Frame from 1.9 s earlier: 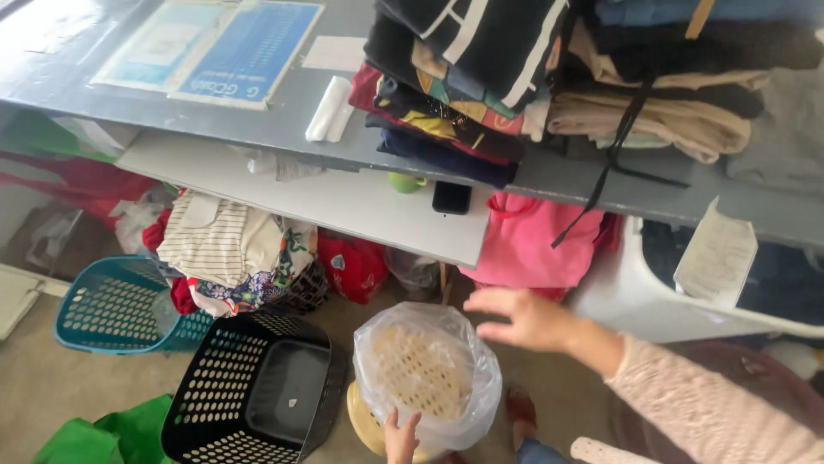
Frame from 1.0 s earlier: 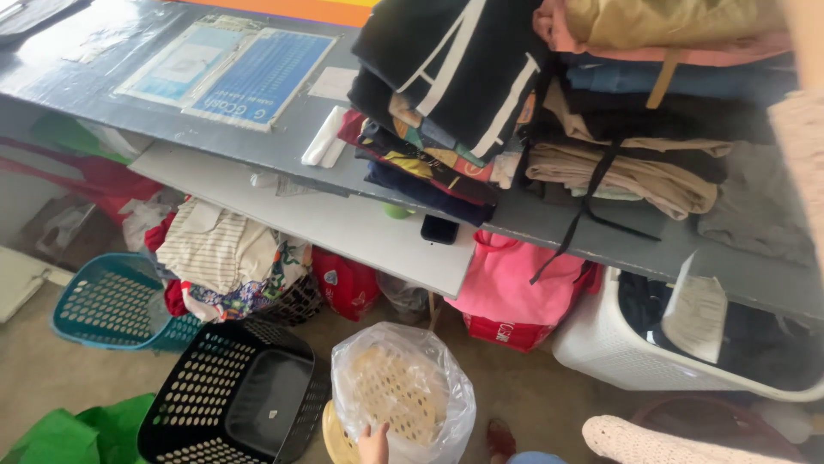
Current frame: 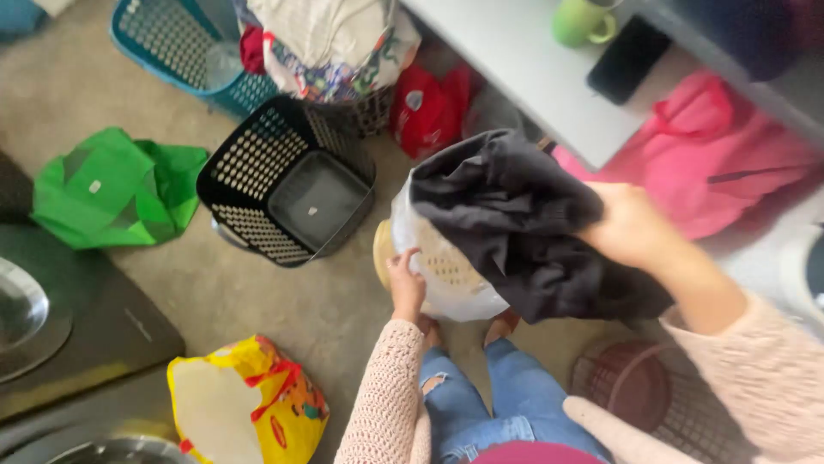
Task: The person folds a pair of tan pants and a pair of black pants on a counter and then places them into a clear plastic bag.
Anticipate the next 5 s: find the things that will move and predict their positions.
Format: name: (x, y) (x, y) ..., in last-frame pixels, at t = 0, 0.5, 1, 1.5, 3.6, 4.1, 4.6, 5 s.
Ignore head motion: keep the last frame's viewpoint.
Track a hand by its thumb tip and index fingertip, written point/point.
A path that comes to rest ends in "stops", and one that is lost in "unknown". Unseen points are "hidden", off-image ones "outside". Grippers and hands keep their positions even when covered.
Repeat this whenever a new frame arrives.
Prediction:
clear plastic bag: (438, 264) (447, 229) (446, 227) (442, 228) (410, 242) stops
folded black garment: (528, 226) (436, 236) (438, 250) (418, 256) stops
stack of folded tan, pink and blue pants: hidden hidden hidden hidden outside (743, 143) (545, 364) (509, 322)
left hand: (412, 274)/(413, 254) (384, 275)/(384, 242) (407, 171)/(408, 173) (412, 158)/(419, 150) outside (719, 88)/(745, 80) (400, 212)/(419, 198) (341, 203)/(362, 197)
right hand: (565, 222)/(563, 198) (407, 275)/(422, 235) (394, 239)/(396, 218) (402, 216)/(413, 192) unknown

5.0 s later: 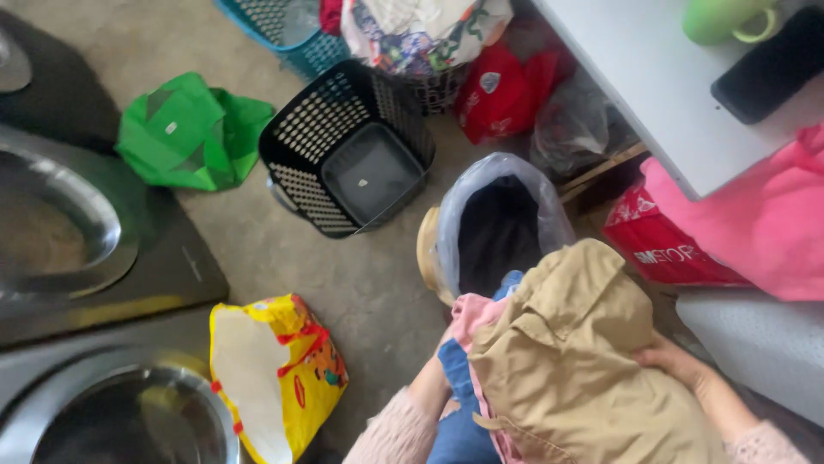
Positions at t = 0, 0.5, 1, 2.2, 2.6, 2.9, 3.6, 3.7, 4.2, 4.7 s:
clear plastic bag: (500, 222) (500, 222) (430, 181) (457, 203) (450, 221) (447, 220) (438, 253) (435, 253) (456, 273) (472, 280)
stack of folded tan, pink and blue pants: (579, 367) (491, 303) (462, 264) (474, 281) (463, 282) (457, 274) (461, 273) (472, 271) stops
left hand: (424, 194)/(445, 193) (421, 200)/(437, 204) (390, 239)/(398, 235) (442, 242)/(459, 233) (401, 271)/(406, 266) (395, 273)/(400, 274) (394, 315)/(393, 313) (404, 334)/(407, 341) (410, 321)/(402, 318) (452, 349)/(455, 346)
right hand: (630, 364)/(607, 326) (541, 313)/(555, 278) (496, 266)/(519, 234) (424, 278)/(440, 254) (420, 283)/(430, 239) (428, 328)/(405, 288) (436, 332)/(411, 286) (438, 327)/(415, 282) (514, 284)/(507, 273) (526, 329)/(523, 324)

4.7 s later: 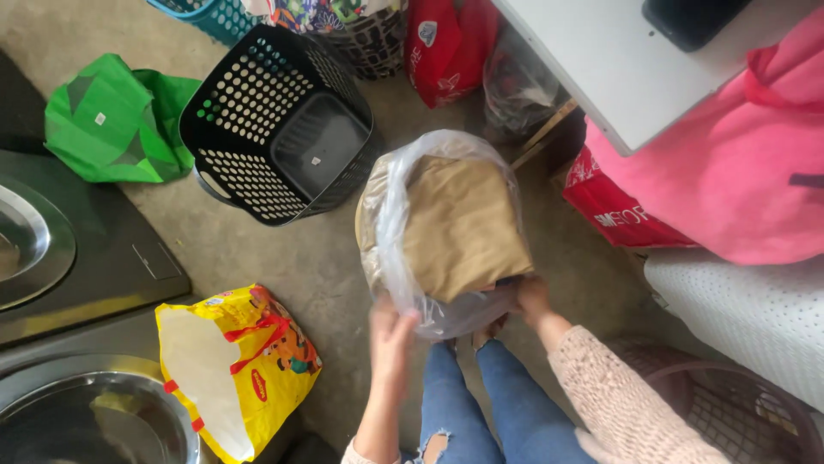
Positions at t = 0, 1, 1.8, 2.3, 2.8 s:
clear plastic bag: (444, 238) (439, 213) (409, 219) stops
left hand: (422, 313)/(427, 310) (368, 174)/(300, 141) (355, 158)/(329, 98) outside outside
right hand: (510, 284)/(508, 279) (433, 215)/(422, 190) (568, 224)/(575, 181) unknown

